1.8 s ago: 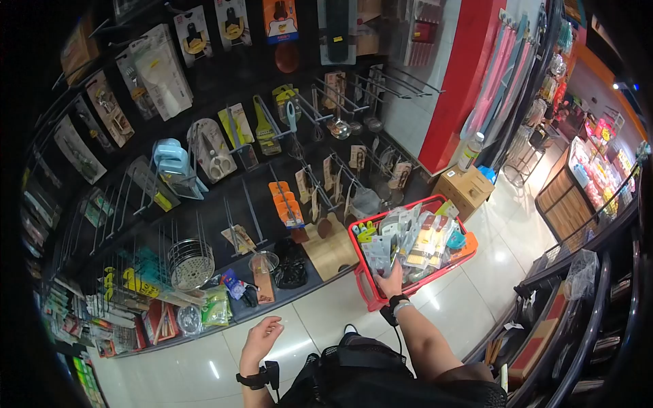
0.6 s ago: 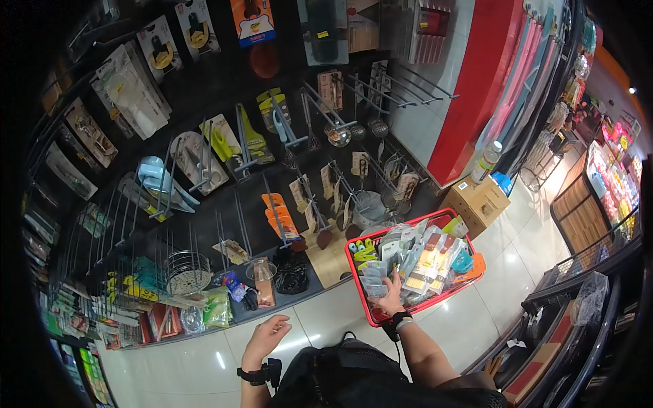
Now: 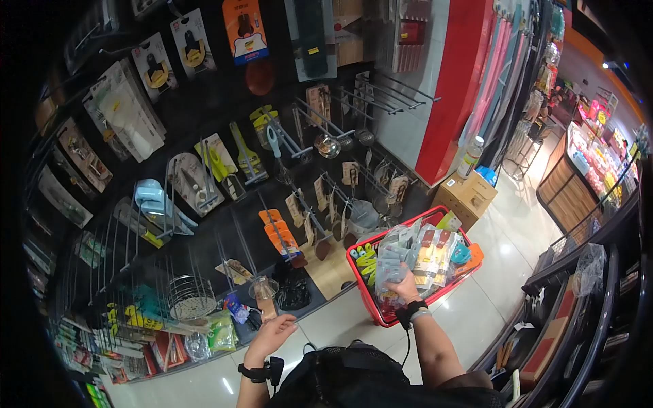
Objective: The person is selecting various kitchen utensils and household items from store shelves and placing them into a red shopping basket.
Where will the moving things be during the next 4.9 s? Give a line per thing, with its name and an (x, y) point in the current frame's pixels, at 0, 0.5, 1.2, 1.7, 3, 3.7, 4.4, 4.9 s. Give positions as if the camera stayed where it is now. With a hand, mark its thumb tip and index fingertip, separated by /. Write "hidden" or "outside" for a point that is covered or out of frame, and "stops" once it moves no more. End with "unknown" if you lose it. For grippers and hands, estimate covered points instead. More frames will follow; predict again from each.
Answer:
steel fork on white card: hidden hidden (305, 272) (282, 295) (43, 270) hidden (56, 197) (78, 154)
steel fork on white card: hidden hidden hidden hidden (228, 303) (239, 291) (251, 279) (247, 278)
steel fork on white card: (393, 263) (423, 254) (343, 259) (329, 275) (250, 314) (266, 302) (282, 290) (280, 291)
left hand: (296, 328)/(294, 321) (333, 322)/(329, 304) (324, 313)/(305, 287) (288, 331)/(286, 318) (91, 313)/(99, 317) (67, 273)/(72, 267) (88, 229)/(95, 236) (98, 177)/(107, 185)
right hand: (384, 282)/(393, 269) (441, 260)/(444, 246) (346, 276)/(326, 268) (308, 307)/(298, 291) (237, 344)/(233, 321) unknown

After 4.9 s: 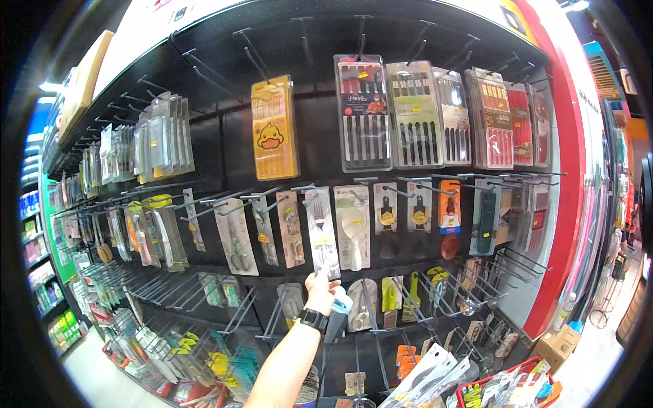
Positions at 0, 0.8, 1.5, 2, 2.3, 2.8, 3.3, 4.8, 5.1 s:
steel fork on white card: (420, 375) (413, 380) (378, 354) (305, 276) (305, 266) (316, 246) (321, 233) hidden hidden
steel fork on white card: hidden hidden hidden (370, 375) (379, 376) (400, 374) (426, 373) (290, 268) (287, 266)
steel fork on white card: (443, 386) (439, 387) (408, 366) (418, 376) (420, 377) (428, 378) (445, 379) (407, 382) (408, 381)
left hand: (326, 260)/(326, 270) (323, 273)/(323, 274) (341, 386)/(344, 386) (289, 318)/(295, 315) (289, 302)/(297, 301) (307, 276)/(312, 278) (316, 262)/(318, 265) (289, 307)/(300, 304) (286, 301)/(298, 299)
right hand: outside/(404, 401) outside/(402, 403) (384, 388)/(378, 370) (393, 393)/(382, 373) (396, 394)/(386, 377) (403, 392)/(397, 386) (421, 393)/(416, 381) (387, 394)/(388, 375) (389, 393)/(390, 374)

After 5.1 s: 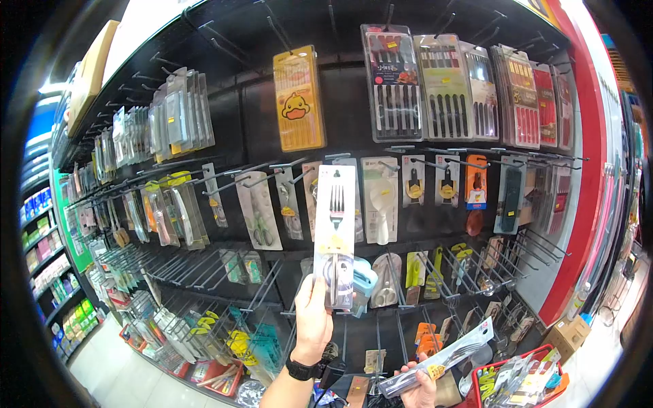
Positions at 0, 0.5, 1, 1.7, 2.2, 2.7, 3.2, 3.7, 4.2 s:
steel fork on white card: (335, 237) (349, 222) (354, 206) (337, 194) (337, 194) hidden hidden hidden hidden
steel fork on white card: (437, 360) (445, 358) (460, 358) (440, 353) (350, 272) (340, 238) (351, 222) (347, 215) (365, 210)
left hand: (321, 276)/(333, 274) (336, 253)/(347, 252) (343, 234)/(349, 236) (399, 388)/(399, 379) (337, 315)/(337, 310) (337, 281)/(339, 279) (348, 252)/(350, 255) (347, 250)/(349, 252) (396, 298)/(404, 296)
right hand: (418, 372)/(418, 353) (423, 371)/(423, 353) (439, 369)/(436, 352) (410, 370)/(405, 359) (393, 382)/(391, 354) (398, 379)/(394, 357) (419, 371)/(411, 357) (456, 350)/(447, 341) (459, 355)/(451, 349)

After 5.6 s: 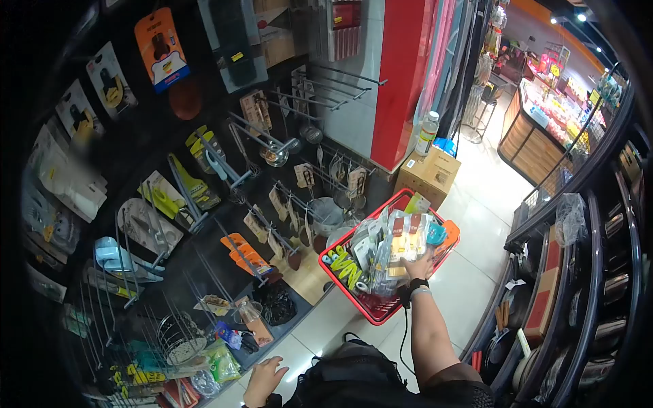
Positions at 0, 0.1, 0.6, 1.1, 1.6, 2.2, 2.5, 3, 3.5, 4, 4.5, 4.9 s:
white and brown pack of yellow disposable forks: hidden hidden hidden hidden hidden (300, 270) (222, 328) outside outside hidden hidden hidden
white and brown pack of yellow disposable forks: (406, 242) (406, 242) (406, 240) (412, 237) (420, 233) (340, 254) (266, 301) (212, 376) outside outside hidden hidden
left hand: (288, 369)/(281, 360) (292, 368)/(285, 359) (298, 368)/(290, 359) (301, 370)/(293, 362) (305, 372)/(298, 363) (309, 337)/(299, 329) (261, 373)/(255, 362) outside outside unknown
right hand: (400, 262)/(429, 250) (399, 263)/(427, 250) (394, 257)/(416, 253) (400, 258)/(416, 256) (409, 253)/(425, 252) (341, 306)/(324, 282) (294, 355)/(270, 335) outside/(228, 399) outside outside unknown

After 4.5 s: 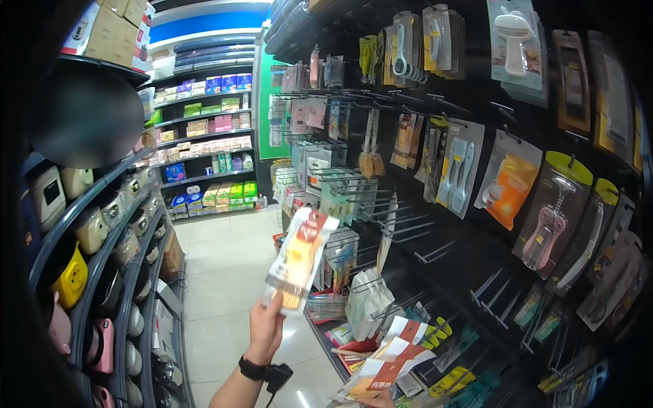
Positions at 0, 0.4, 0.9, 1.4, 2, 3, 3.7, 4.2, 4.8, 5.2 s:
white and brown pack of yellow disposable forks: (299, 260) (322, 154) (327, 129) (362, 129) (386, 134) (386, 134) (386, 134) (386, 134) hidden hidden
white and brown pack of yellow disposable forks: (373, 375) (371, 340) (334, 298) (338, 284) (365, 271) (329, 151) (341, 131) (348, 134) (385, 140) (384, 133)
white and brown pack of yellow disposable forks: hidden hidden hidden (359, 278) (388, 268) (373, 232) (374, 241) (382, 245) (385, 246) (378, 230)
white and brown pack of yellow disposable forks: (396, 347) (401, 319) (371, 287) (378, 271) (411, 266) (398, 218) (399, 223) (408, 228) (423, 241) (409, 238)
left hand: (279, 287)/(283, 280) (310, 176)/(315, 172) (318, 146)/(324, 144) (352, 141)/(356, 140) (356, 155)/(360, 158) (318, 163)/(317, 162) (330, 141)/(331, 141) (338, 143)/(339, 143) (372, 150)/(367, 150) (346, 251)/(348, 243)
right hand: (358, 396)/(357, 381) (350, 356)/(359, 346) (318, 309)/(332, 301) (325, 301)/(339, 290) (347, 282)/(366, 273) (359, 251)/(371, 247) (354, 261)/(367, 258) (360, 264)/(375, 261) (367, 263)/(387, 265) (356, 252)/(378, 251)

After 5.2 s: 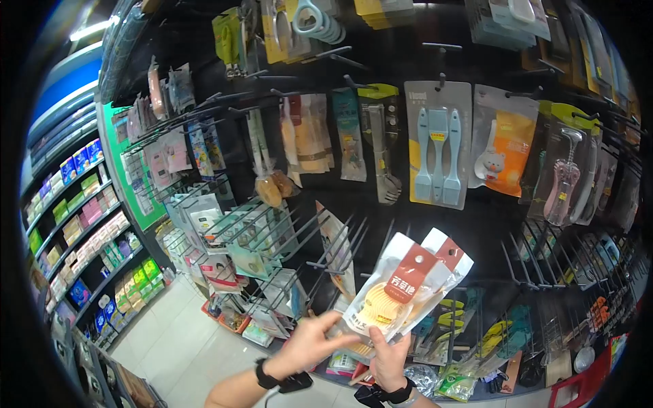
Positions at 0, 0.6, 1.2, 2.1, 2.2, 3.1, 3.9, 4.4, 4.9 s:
white and brown pack of yellow disposable forks: (391, 293) (237, 202) (236, 167) (276, 147) (276, 147) (276, 147) hidden hidden hidden
white and brown pack of yellow disposable forks: (434, 275) (401, 298) (401, 300) (381, 299) (376, 294) (230, 170) (275, 156) hidden hidden
left hand: (358, 339)/(347, 325) (237, 234)/(235, 228) (232, 192)/(232, 189) (331, 318)/(320, 294) (342, 343)/(337, 321) (228, 192)/(231, 185) (235, 215)/(239, 211) (457, 400)/(460, 399) unknown
right hand: (370, 331)/(390, 309) (386, 333)/(378, 328) (390, 335)/(382, 332) (371, 332)/(363, 321) (361, 333)/(353, 320) (345, 341)/(345, 324) (378, 369)/(383, 353) outside/(443, 403) unknown

